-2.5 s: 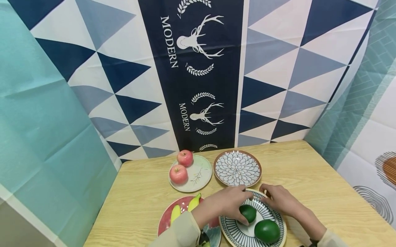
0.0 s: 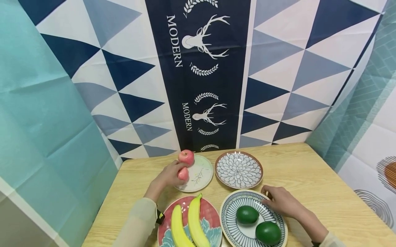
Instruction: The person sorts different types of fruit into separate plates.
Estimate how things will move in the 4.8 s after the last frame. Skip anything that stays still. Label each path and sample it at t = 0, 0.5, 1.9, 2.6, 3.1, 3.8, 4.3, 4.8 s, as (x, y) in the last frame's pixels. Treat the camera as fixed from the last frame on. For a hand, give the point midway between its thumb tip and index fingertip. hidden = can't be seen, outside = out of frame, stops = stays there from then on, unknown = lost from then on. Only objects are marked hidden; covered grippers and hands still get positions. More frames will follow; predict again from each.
red apple: (181, 174) (182, 174) (181, 174) (184, 172) (202, 165) (225, 161) (240, 163) (248, 168)
left hand: (194, 174) (193, 174) (194, 174) (197, 172) (215, 166) (238, 162) (253, 165) (261, 170)
right hand: (268, 199) (273, 181) (266, 168) stops

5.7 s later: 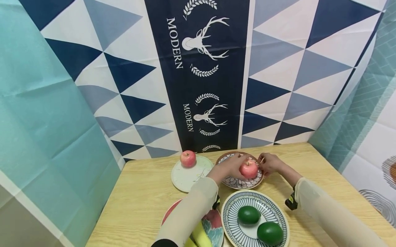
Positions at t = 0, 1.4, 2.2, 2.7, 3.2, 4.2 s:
red apple: (188, 159) hidden (189, 159) (189, 158) (189, 158) (202, 155)
left hand: (255, 167) (212, 157) (202, 157) (201, 158) (202, 157) (215, 155)

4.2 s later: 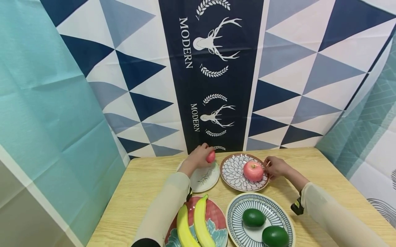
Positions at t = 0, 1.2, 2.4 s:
red apple: (209, 156) (230, 162) (236, 169)
left hand: (220, 156) (242, 163) (247, 170)

